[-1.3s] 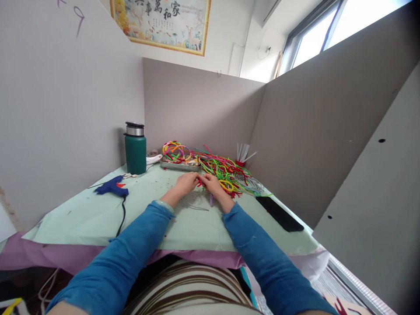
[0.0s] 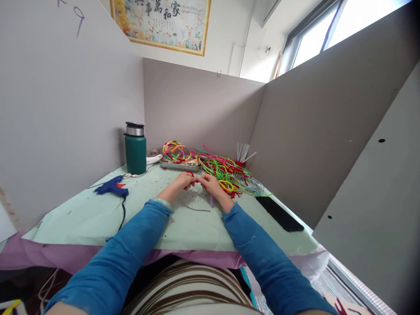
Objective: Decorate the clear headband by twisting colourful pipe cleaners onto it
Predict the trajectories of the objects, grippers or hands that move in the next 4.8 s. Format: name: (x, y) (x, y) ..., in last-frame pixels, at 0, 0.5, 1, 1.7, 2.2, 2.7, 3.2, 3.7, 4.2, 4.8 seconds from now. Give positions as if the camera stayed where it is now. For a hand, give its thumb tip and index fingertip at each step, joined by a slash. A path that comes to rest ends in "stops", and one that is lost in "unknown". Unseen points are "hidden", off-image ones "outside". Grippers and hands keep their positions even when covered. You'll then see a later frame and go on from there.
red pipe cleaner: (193, 178) (196, 173) (199, 174) (198, 180) (198, 184) (198, 184) (199, 184) (199, 177) stops

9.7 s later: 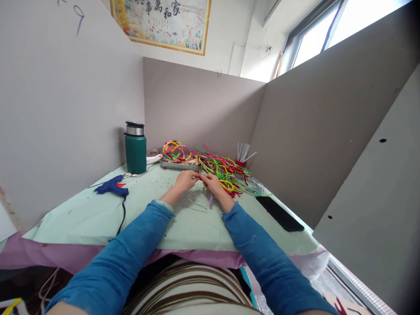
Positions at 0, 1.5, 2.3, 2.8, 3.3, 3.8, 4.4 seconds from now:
left hand: (199, 178)/(201, 177) (201, 179)/(198, 186) (198, 181)/(198, 181) (198, 180)/(199, 180) (199, 179)/(196, 184) (198, 177)/(195, 183) (198, 178)/(201, 176)

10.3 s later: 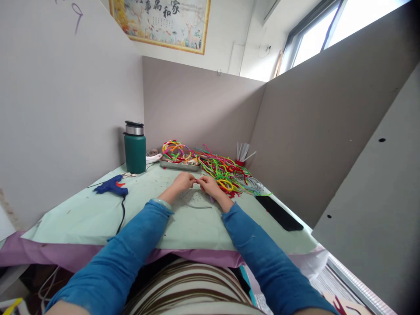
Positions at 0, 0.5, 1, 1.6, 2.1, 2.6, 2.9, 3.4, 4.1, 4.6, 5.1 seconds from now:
right hand: (198, 180)/(200, 185) (200, 178)/(203, 184) (200, 178)/(201, 183) (200, 178)/(202, 184) (200, 177)/(204, 184) (201, 177)/(204, 184) (201, 177)/(204, 184) (201, 177)/(204, 184) (201, 178)/(204, 184) (210, 172)/(209, 177) (225, 176)/(223, 175)

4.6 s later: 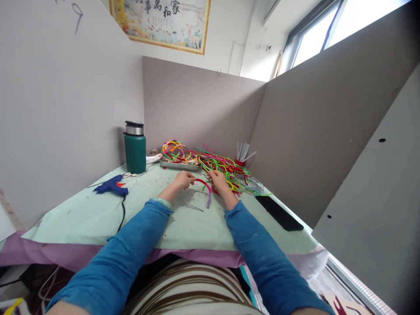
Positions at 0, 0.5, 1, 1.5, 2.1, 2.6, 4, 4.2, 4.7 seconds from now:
red pipe cleaner: (205, 183) (205, 184) (204, 190) (205, 191) stops
green pipe cleaner: hidden hidden (208, 182) (214, 175) (215, 170) (199, 175) (177, 173) (175, 172) (175, 169)
left hand: (198, 179)/(195, 184) (198, 180)/(195, 185) (199, 187)/(195, 190) (198, 188)/(196, 190) (197, 185)/(196, 187) (202, 178)/(199, 182) (199, 174)/(199, 173) (198, 172)/(196, 175) (196, 171)/(194, 174)
right hand: (210, 172)/(209, 177) (225, 176)/(223, 175) (217, 178)/(218, 178) (218, 170)/(220, 166) (230, 160)/(224, 160) (210, 168)/(207, 163) (200, 178)/(201, 185) (199, 178)/(197, 182) (199, 178)/(200, 181)

